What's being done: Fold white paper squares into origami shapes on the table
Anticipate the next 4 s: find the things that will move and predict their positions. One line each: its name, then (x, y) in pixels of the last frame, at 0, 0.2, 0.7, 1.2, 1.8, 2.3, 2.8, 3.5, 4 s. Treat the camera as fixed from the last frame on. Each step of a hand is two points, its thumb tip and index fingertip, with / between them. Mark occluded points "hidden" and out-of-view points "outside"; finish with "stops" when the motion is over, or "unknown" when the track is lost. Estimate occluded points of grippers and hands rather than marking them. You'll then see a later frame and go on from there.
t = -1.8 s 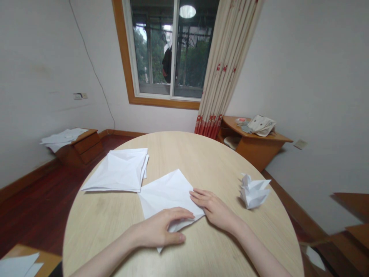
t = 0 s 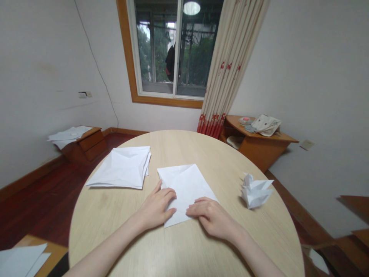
left hand: (175, 208)/(178, 201) (174, 207)/(178, 200) (173, 206)/(181, 206) (183, 223)/(178, 213) (181, 209)/(178, 210) (179, 212)/(182, 208) (180, 215)/(182, 212) (181, 219)/(186, 208) (182, 221)/(186, 207)
right hand: (201, 217)/(183, 217) (195, 215)/(183, 210) (195, 224)/(188, 200) (198, 235)/(190, 202) (204, 211)/(198, 204) (204, 198)/(203, 185) (201, 193)/(195, 181) (192, 203)/(188, 184) (191, 202)/(189, 181)

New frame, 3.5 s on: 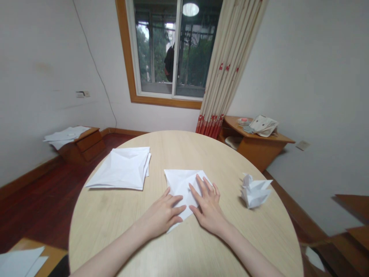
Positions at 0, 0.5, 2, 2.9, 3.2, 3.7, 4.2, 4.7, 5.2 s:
left hand: (182, 220)/(187, 209) (183, 222)/(187, 207) (178, 215)/(185, 207) (176, 212)/(185, 207) (175, 211)/(184, 207) (175, 211)/(185, 207) (173, 211)/(185, 208) (177, 214)/(185, 211) (180, 222)/(182, 214)
right hand: (193, 203)/(189, 185) (192, 202)/(190, 182) (194, 204)/(197, 212) (186, 222)/(193, 227) (184, 230)/(193, 232) (180, 239)/(193, 242) (179, 235)/(194, 233) (193, 206)/(190, 207) (204, 199)/(194, 194)

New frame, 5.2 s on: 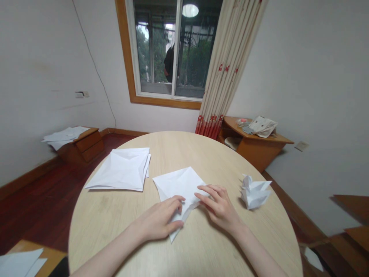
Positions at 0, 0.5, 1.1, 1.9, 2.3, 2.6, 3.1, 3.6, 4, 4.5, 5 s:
left hand: (180, 224)/(182, 216) (185, 248)/(187, 208) (182, 246)/(188, 207) (183, 219)/(188, 203) (177, 207)/(185, 200) (174, 201)/(183, 200) (188, 208)/(185, 204) (186, 207)/(181, 209) (187, 210)/(182, 207) (184, 207)/(181, 203) (182, 204)/(183, 197)
right hand: (204, 200)/(193, 195) (204, 203)/(196, 204) (203, 204)/(202, 209) (200, 210)/(203, 214) (197, 211)/(198, 216) (194, 210)/(195, 212) (194, 206)/(193, 210) stops

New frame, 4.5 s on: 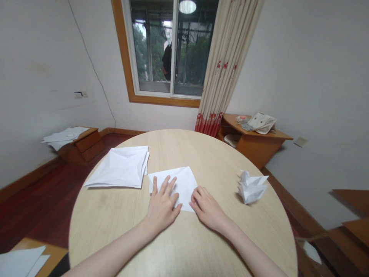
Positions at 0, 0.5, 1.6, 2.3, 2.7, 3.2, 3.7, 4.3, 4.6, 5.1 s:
white paper square: (178, 191) (180, 190) (183, 188) (190, 192) (191, 192) (190, 192) (190, 192) (190, 192) (191, 192) (189, 190)
left hand: (182, 202)/(179, 199) (180, 200)/(181, 193) (180, 199)/(181, 189) unknown
right hand: (192, 202)/(192, 204) (190, 203)/(191, 205) (188, 205)/(191, 208) (180, 204)/(185, 205) (181, 207)/(186, 208) (184, 214)/(190, 214) (186, 222)/(196, 221) (190, 241)/(197, 221) (188, 233)/(197, 221) (190, 202)/(189, 204)

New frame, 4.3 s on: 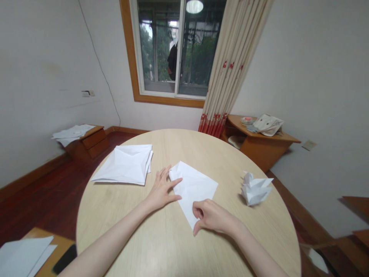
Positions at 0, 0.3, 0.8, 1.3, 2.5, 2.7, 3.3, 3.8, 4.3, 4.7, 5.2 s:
white paper square: (193, 192) (194, 191) (191, 189) (186, 187) (185, 186) (186, 185) (184, 186) (185, 185) (184, 188) stops
left hand: (180, 197)/(182, 180) (180, 196)/(184, 178) (182, 198)/(176, 168) (175, 196)/(165, 162) (170, 185)/(168, 181) (169, 183)/(167, 179) (168, 180)/(166, 169) (174, 188)/(180, 178) (177, 195)/(181, 181) (178, 196)/(182, 181) (179, 197)/(185, 186)
right hand: (192, 239)/(199, 220) (190, 231)/(199, 220) (192, 201)/(191, 203) (190, 209)/(185, 193) (204, 199)/(206, 199) (204, 195)/(208, 197) (207, 186)/(210, 174) (198, 190)/(195, 176) (193, 192)/(189, 179) (192, 193)/(186, 179) (192, 196)/(185, 184)

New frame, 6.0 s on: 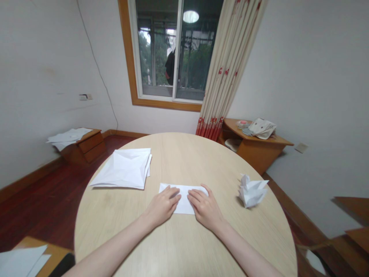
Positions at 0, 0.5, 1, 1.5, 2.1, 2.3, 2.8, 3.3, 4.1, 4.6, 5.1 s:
white paper square: (184, 199) (183, 199) (183, 199) (183, 199) (184, 198) (184, 198) (184, 199) (184, 199) (184, 196) (185, 189) (187, 189)
left hand: (177, 201)/(182, 197) (181, 206)/(183, 192) (182, 209)/(182, 191) (175, 212)/(176, 188) (165, 215)/(169, 186) (163, 214)/(168, 185) (163, 216)/(170, 185) (175, 215)/(176, 182) (175, 211)/(176, 178) (176, 195)/(178, 173) (177, 196)/(179, 176)
right hand: (193, 201)/(185, 197) (188, 206)/(184, 194) (187, 209)/(184, 190) (193, 211)/(194, 187) (208, 215)/(206, 184) (208, 215)/(206, 184) (202, 214)/(200, 184) (193, 216)/(194, 184) (192, 212)/(193, 180) (191, 199)/(194, 174) (196, 199)/(196, 177)

